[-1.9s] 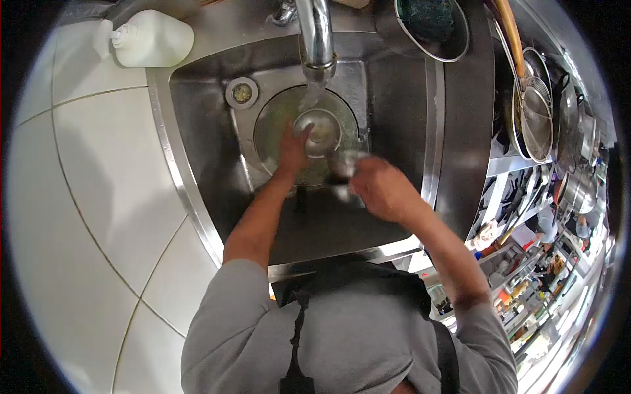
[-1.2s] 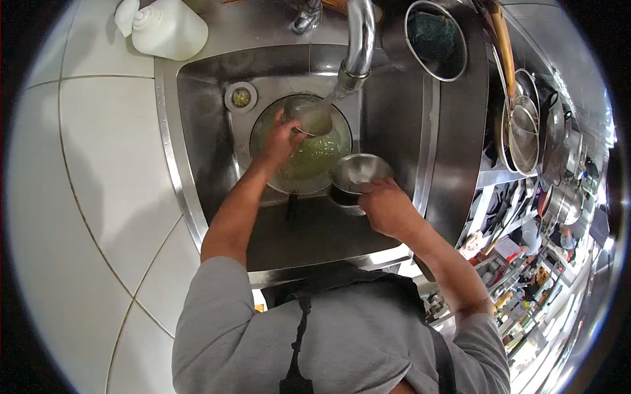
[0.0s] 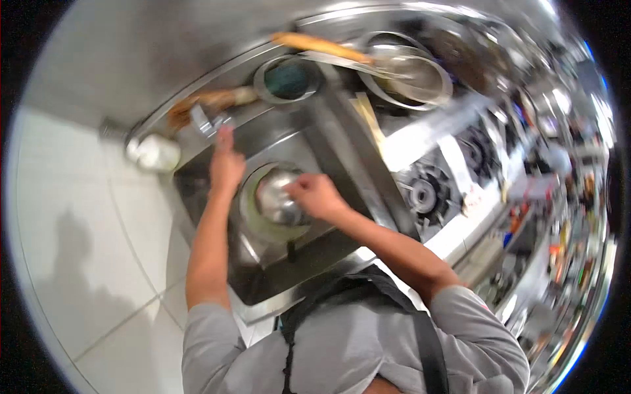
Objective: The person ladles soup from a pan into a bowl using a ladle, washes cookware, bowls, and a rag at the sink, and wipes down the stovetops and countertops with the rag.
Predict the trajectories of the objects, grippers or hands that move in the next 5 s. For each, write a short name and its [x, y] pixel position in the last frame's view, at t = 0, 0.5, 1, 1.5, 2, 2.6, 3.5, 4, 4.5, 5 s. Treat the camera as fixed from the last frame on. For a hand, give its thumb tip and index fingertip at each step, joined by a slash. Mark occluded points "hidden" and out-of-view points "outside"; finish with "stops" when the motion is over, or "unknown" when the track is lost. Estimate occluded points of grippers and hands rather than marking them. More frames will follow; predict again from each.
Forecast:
small steel bowl: [281, 196] [447, 301] [494, 317] [511, 273] [525, 239] [534, 215] [544, 204] [547, 260] [552, 263] [552, 263]
small steel bowl: [284, 192] [472, 319] [502, 333] [517, 285] [533, 247] [538, 220] [546, 208] [551, 261] [561, 261] hidden
pink rag: hidden [509, 310] [509, 310] [509, 310] [509, 307] [537, 278] [551, 250] [510, 312] [493, 326] hidden
left hand: [237, 156]/[227, 126] [355, 231]/[350, 236] [478, 294]/[470, 298] [499, 274]/[498, 271] [518, 239]/[516, 233] [531, 215]/[527, 210] [543, 199]/[540, 195] [544, 255]/[544, 256] [551, 249]/[548, 253] [535, 218]/[530, 221]
right hand: [286, 189]/[296, 195] [436, 283]/[436, 282] [478, 340]/[478, 337] [511, 329]/[513, 323] [516, 306]/[508, 313] [539, 271]/[539, 277] [550, 244]/[553, 247] [514, 305]/[512, 313] [496, 315]/[495, 320] [515, 300]/[512, 306]

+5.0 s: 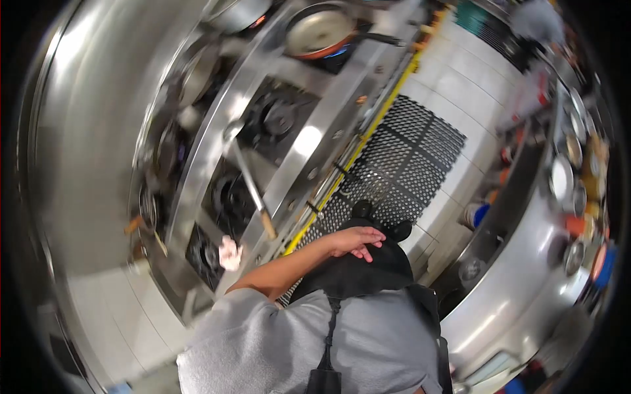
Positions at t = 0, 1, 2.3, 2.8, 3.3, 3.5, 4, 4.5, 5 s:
pink rag: [230, 253] [230, 253] [255, 247] [194, 193] [188, 247] [189, 237] [187, 236] [193, 242] [191, 227]
left hand: [379, 237]/[383, 240] [262, 284]/[266, 284] [215, 271]/[206, 261] [307, 360]/[313, 359] [280, 350]/[286, 347] [280, 364]/[288, 362] [285, 360]/[293, 357] [296, 354]/[304, 352] [293, 356]/[302, 354]
right hand: [450, 352]/[453, 358] [367, 249]/[375, 247] [229, 244]/[229, 251] [186, 207]/[191, 198] [183, 258]/[182, 255] [185, 250]/[183, 247] [182, 249]/[177, 246] [185, 251]/[182, 252] [191, 241]/[186, 235]

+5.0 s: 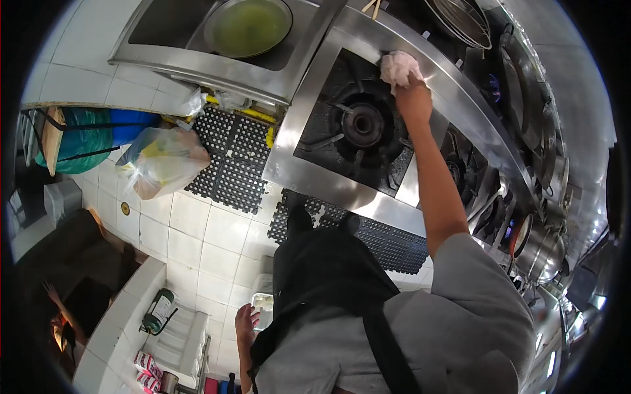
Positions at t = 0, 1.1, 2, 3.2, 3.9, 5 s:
pink rag: [399, 69] [344, 37] [428, 237] outside hidden outside
left hand: [248, 306]/[249, 304] [254, 306]/[257, 305] [217, 300]/[219, 301] [166, 50]/[175, 53] outside outside
right hand: [398, 88]/[406, 74] [327, 52]/[337, 41] [436, 248]/[441, 240] outside unknown

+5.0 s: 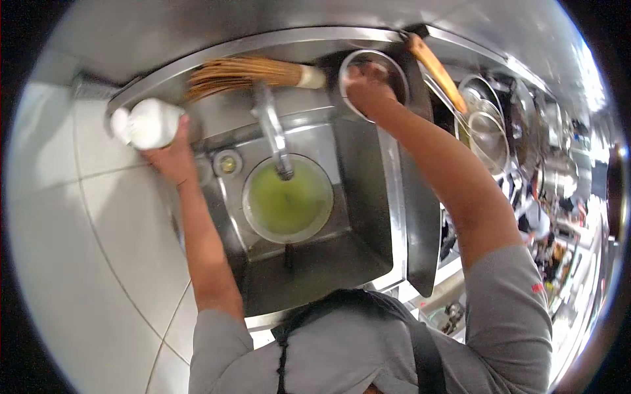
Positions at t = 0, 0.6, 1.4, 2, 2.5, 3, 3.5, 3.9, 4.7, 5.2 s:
curved chrome faucet spout: [270, 123] [270, 123] [270, 123] [270, 123] [270, 123] [270, 123] [270, 123] [270, 123] [300, 41] [308, 38]
pink rag: [367, 77] [372, 89] stops
white soap bottle: [153, 124] [281, 241] [331, 247] [403, 158] [423, 152] [384, 189] [340, 205] [200, 174] [155, 134] [154, 136]
white pump head with tube: [122, 125] [286, 244] [447, 291] [451, 336] [451, 324] [552, 303] [396, 269] [164, 179] [118, 139] [118, 142]
left hand: [188, 116]/[148, 114] [300, 263]/[267, 232] [345, 280]/[335, 238] [416, 166]/[413, 152] [441, 164]/[436, 150] [386, 226]/[393, 189] [353, 252]/[330, 214] [231, 206]/[175, 193] [141, 138]/[124, 140] [269, 139]/[277, 140]
right hand: [361, 96]/[362, 89] [320, 237]/[316, 196] [388, 289]/[401, 264] [427, 314]/[443, 300] [431, 306]/[449, 291] [533, 283]/[549, 261] [351, 267]/[376, 241] [277, 199]/[301, 160] [352, 49]/[343, 16] [317, 234]/[314, 214]

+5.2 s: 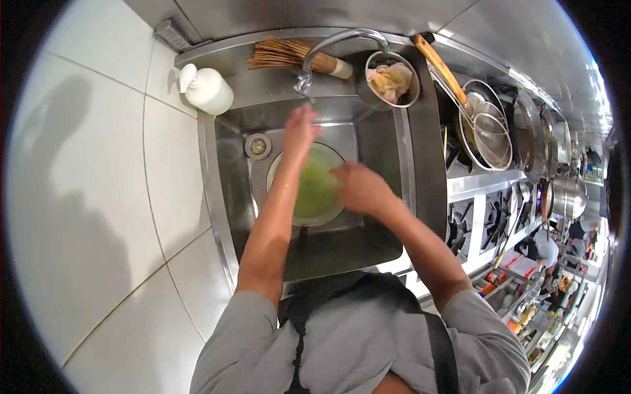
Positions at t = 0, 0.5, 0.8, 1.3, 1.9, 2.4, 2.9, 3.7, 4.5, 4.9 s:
left hand: [307, 107]/[311, 112] [287, 93]/[304, 92] [341, 72]/[355, 73] [327, 152]/[335, 153] [289, 86]/[265, 69] [312, 190]/[305, 172] [324, 216]/[320, 207] [385, 127]/[368, 109] [321, 204]/[323, 198] [325, 202]/[328, 191]
right hand: [336, 191]/[336, 175] [377, 197]/[376, 180] [413, 58]/[398, 58] [391, 51]/[356, 50] [399, 55]/[360, 54] [400, 71]/[398, 70] [386, 96]/[381, 86] [395, 88]/[388, 78] [404, 67]/[407, 61] [389, 93]/[377, 79]

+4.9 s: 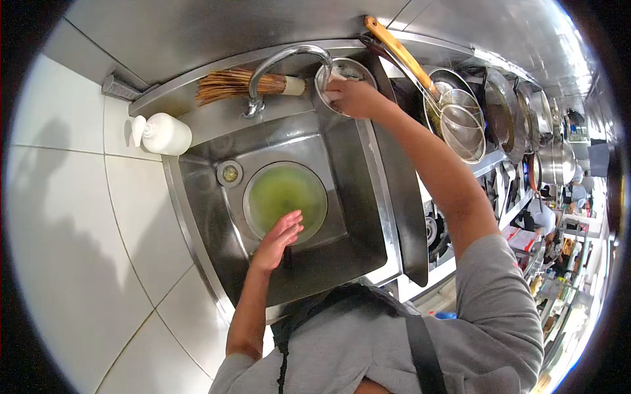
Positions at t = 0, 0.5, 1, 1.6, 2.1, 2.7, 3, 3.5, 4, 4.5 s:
curved chrome faucet spout: [289, 52] [289, 52] [281, 59] [277, 83] [274, 89] [252, 101] [254, 107] stops
pink rag: [337, 87] [334, 90] [350, 89] [337, 85] [344, 81] [356, 77] [384, 60] [371, 183] [363, 280] [350, 290]
left hand: [295, 226]/[298, 213] [309, 87]/[301, 71] [320, 48]/[334, 52] [303, 84]/[316, 99] [298, 99]/[309, 121] [260, 118]/[273, 135] [274, 151]/[266, 137] [349, 186]/[360, 160] [336, 285]/[335, 254] [286, 301]/[262, 302]
right hand: [343, 103]/[329, 90] [334, 95]/[332, 90] [357, 72]/[354, 61] [338, 83]/[342, 75] [354, 61]/[355, 54] [369, 53]/[369, 51] [416, 29]/[404, 27] [421, 119]/[399, 108] [428, 227]/[402, 223] [396, 269]/[393, 248]

